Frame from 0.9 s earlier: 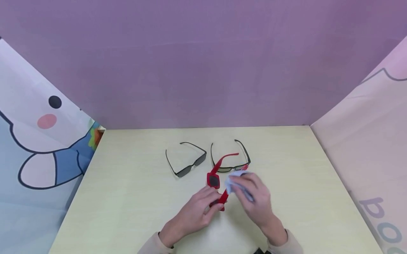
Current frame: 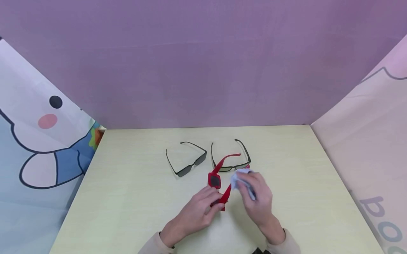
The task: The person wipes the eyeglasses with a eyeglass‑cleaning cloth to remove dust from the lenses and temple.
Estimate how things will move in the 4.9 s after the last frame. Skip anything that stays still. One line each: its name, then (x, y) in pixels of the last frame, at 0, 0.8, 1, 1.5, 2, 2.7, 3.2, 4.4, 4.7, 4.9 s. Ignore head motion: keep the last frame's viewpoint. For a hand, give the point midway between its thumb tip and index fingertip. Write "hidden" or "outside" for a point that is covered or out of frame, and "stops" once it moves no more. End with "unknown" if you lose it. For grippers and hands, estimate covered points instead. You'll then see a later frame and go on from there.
red sunglasses: (220, 183) (223, 180) (218, 180) (215, 179) (219, 178) (218, 179) (219, 179) (225, 184) (228, 187) (230, 187)
light blue cleaning cloth: (241, 180) (231, 190) (228, 188) (229, 187) (229, 187) (230, 188) (232, 184) (244, 172) (234, 171) (237, 168)
left hand: (224, 206) (224, 206) (224, 205) (222, 203) (224, 204) (225, 204) (225, 204) (226, 207) (229, 211) (230, 213)

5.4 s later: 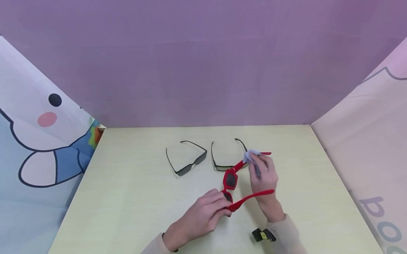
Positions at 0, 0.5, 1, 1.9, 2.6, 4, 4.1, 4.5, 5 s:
light blue cleaning cloth: (252, 159) (257, 158) (251, 160) (247, 166) (243, 168) (241, 170) (246, 166) (242, 171) (243, 170)
right hand: (249, 157) (251, 157) (246, 159) (242, 164) (239, 167) (247, 163) (253, 161) (248, 164) (248, 167)

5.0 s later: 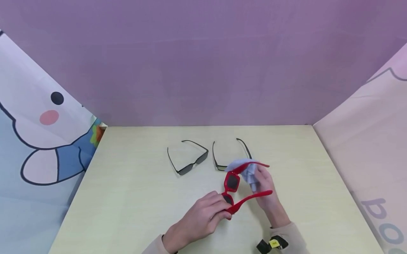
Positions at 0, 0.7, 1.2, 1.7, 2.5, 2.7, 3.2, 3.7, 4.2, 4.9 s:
red sunglasses: (233, 188) (232, 189) (233, 187) (226, 187) (178, 173) (163, 170) (137, 167) (131, 167) (133, 169) (133, 170)
light blue cleaning cloth: (245, 170) (244, 171) (252, 168) (244, 175) (242, 183) stops
left hand: (232, 216) (231, 216) (231, 216) (223, 215) (178, 195) (165, 191) (143, 187) (136, 183) (143, 181) (174, 170)
right hand: (249, 167) (250, 167) (256, 164) (245, 171) (247, 178) stops

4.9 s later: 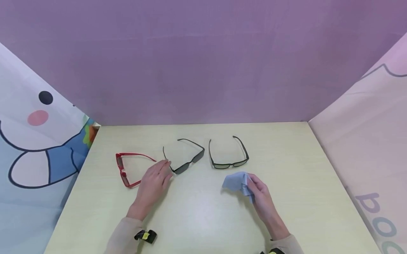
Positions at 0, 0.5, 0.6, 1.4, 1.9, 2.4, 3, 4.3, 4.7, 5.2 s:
black sunglasses with dark lenses: (188, 160) (189, 160) (189, 160) (212, 162) (225, 165) stops
light blue cleaning cloth: (238, 183) (238, 183) (238, 183) (234, 183) (230, 178) (219, 183) (229, 174) (219, 185) (222, 182) (226, 179)
left hand: (170, 169) (175, 170) (175, 170) (194, 174) (207, 179) (212, 180) stops
right hand: (243, 178) (243, 179) (243, 179) (238, 176) (225, 173) (219, 178) (223, 172) (218, 180) (220, 178) (222, 176)

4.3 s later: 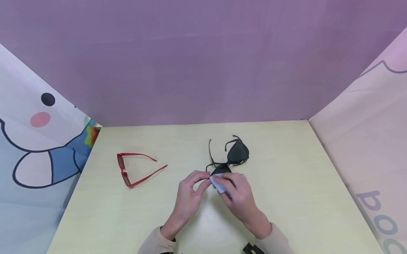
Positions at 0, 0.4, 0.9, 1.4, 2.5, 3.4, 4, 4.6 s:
black sunglasses with dark lenses: (228, 163) (227, 163) (226, 163) (226, 163) (225, 162) (231, 172) stops
light blue cleaning cloth: (218, 183) (221, 180) (225, 177) (228, 175) (227, 182) (251, 160) (245, 165) (240, 169)
right hand: (218, 178) (219, 176) (221, 174) (224, 172) (224, 179) (246, 158) (241, 162) (238, 164)

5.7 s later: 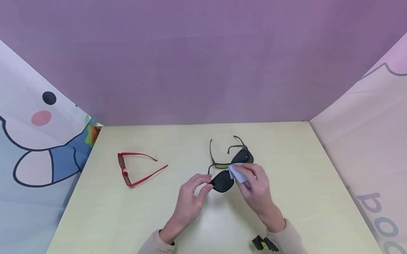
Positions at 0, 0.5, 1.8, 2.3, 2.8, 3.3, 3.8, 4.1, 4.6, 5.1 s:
black sunglasses with dark lenses: (231, 170) (230, 169) (230, 170) (231, 170) (231, 168) (232, 168) (239, 173) stops
light blue cleaning cloth: (238, 174) (237, 173) (255, 165) (255, 165) (243, 178) (244, 176) (227, 183) (227, 177) (226, 179) (227, 181)
left hand: (213, 185) (212, 185) (212, 186) (213, 186) (212, 184) (214, 186) (216, 191) stops
right hand: (239, 167) (237, 168) (249, 162) (250, 162) (237, 173) (236, 170) (220, 181) stops

